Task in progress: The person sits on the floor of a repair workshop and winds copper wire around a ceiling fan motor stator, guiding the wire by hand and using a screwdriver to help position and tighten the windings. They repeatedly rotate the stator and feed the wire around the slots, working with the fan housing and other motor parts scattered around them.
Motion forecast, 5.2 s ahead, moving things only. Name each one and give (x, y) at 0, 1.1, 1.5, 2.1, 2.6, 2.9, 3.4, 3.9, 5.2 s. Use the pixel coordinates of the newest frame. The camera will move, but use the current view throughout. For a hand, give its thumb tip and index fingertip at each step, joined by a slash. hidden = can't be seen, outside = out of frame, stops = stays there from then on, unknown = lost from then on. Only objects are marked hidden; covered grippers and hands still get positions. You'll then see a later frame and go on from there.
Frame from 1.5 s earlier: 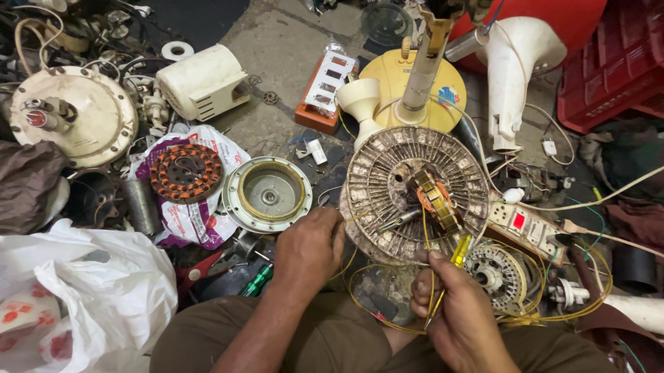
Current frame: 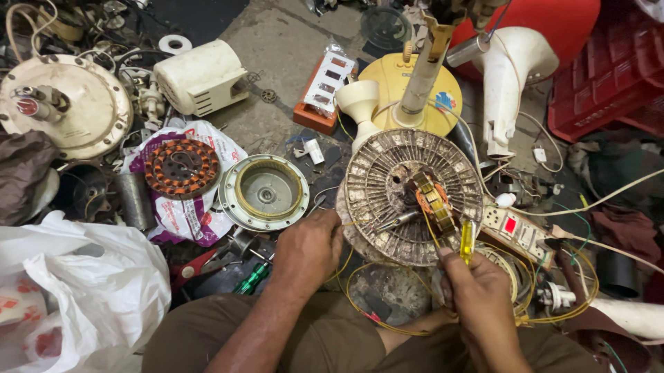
yellow-handled screwdriver: (466, 247) (467, 245) (511, 255) (564, 274) (509, 271) (505, 269) (508, 274) (507, 273) (509, 239)
long yellow wire: (389, 298) (390, 298) (395, 297) (400, 300) (402, 304) (400, 302) (399, 303) (400, 302) (403, 294)
left hand: (341, 231)/(334, 227) (341, 230)/(336, 226) (344, 230)/(337, 226) (347, 232)/(340, 228) (348, 230)/(341, 226) (347, 231)/(340, 227) (346, 232)/(339, 227) (343, 234)/(338, 228) (359, 224)/(361, 214)
right hand: (447, 252)/(447, 273) (448, 255)/(440, 272) (487, 254)/(483, 241) (527, 236)/(535, 225) (474, 243)/(476, 229) (477, 247)/(477, 234) (481, 254)/(478, 238) (483, 255)/(479, 237) (489, 239)/(485, 217)

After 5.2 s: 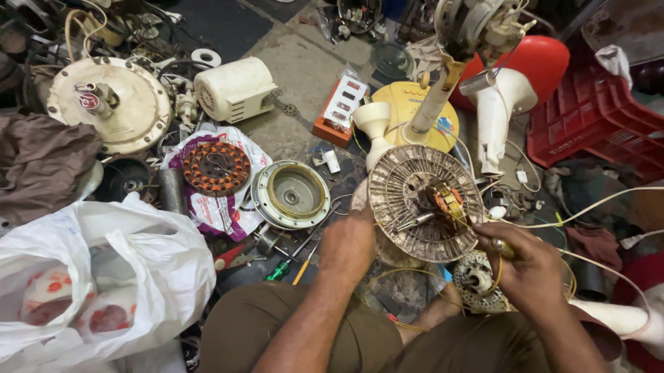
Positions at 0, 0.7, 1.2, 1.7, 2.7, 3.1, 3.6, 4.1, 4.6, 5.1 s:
yellow-handled screwdriver: (500, 247) (504, 257) (504, 259) (505, 258) (502, 257) (502, 258) (503, 259) (502, 260) (474, 295) (403, 306)
long yellow wire: (405, 297) (406, 300) (405, 300) (406, 301) (405, 300) (406, 299) (406, 299) (405, 300) (405, 306) (379, 285)
left hand: (363, 232)/(365, 223) (358, 231)/(356, 225) (357, 230)/(356, 225) (356, 231)/(356, 226) (355, 233)/(353, 229) (355, 234)/(353, 228) (354, 232)/(353, 228) (355, 232)/(353, 229) (370, 230)/(368, 234) (364, 241)/(372, 248)
right hand: (482, 246)/(480, 227) (483, 248)/(481, 232) (481, 249)/(480, 234) (483, 249)/(482, 233) (481, 250)/(478, 233) (481, 249)/(477, 233) (482, 250)/(482, 234) (481, 251)/(480, 237) (461, 268)/(463, 249) (392, 294)/(399, 261)

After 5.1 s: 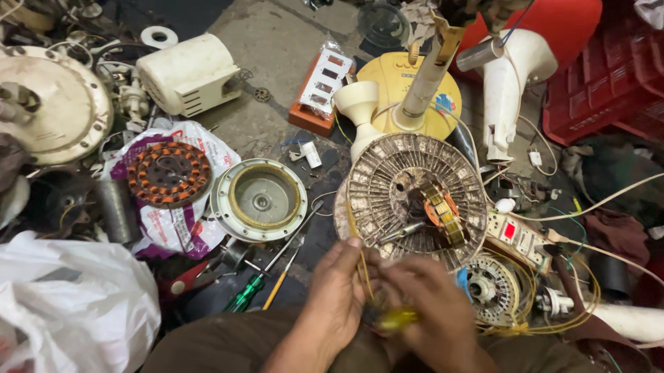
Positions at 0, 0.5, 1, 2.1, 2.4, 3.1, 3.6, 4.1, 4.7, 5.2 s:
yellow-handled screwdriver: (394, 319) (487, 267) (497, 279) (482, 315) (482, 312) (470, 314) (462, 311) (467, 315) (467, 315) (457, 308)
long yellow wire: (370, 290) (372, 336) (374, 339) (379, 339) (381, 339) stops
left hand: (353, 241)/(363, 248) (386, 191)/(399, 190) (415, 188)/(428, 189) stops
right hand: (383, 304)/(390, 269) (457, 249)/(471, 237) (471, 255)/(488, 241) (453, 285)/(468, 278) (453, 282)/(466, 275) (449, 286)/(459, 274) (443, 281)/(457, 275) (445, 286)/(459, 276) (447, 286)/(459, 277) (442, 280)/(454, 274)

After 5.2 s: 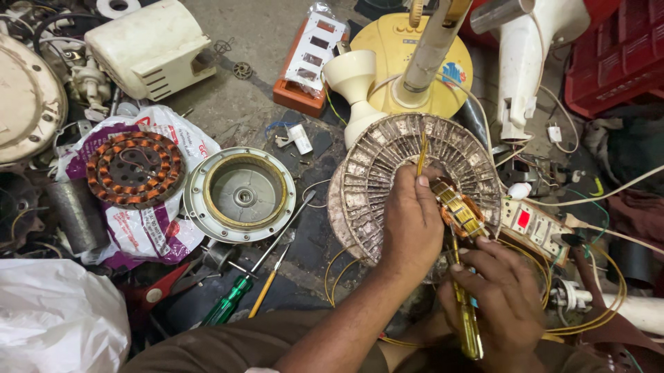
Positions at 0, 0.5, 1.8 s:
yellow-handled screwdriver: (464, 306) (514, 302) (525, 294)
right hand: (447, 274)/(461, 269) (482, 269)/(500, 259) (482, 266)/(495, 252)

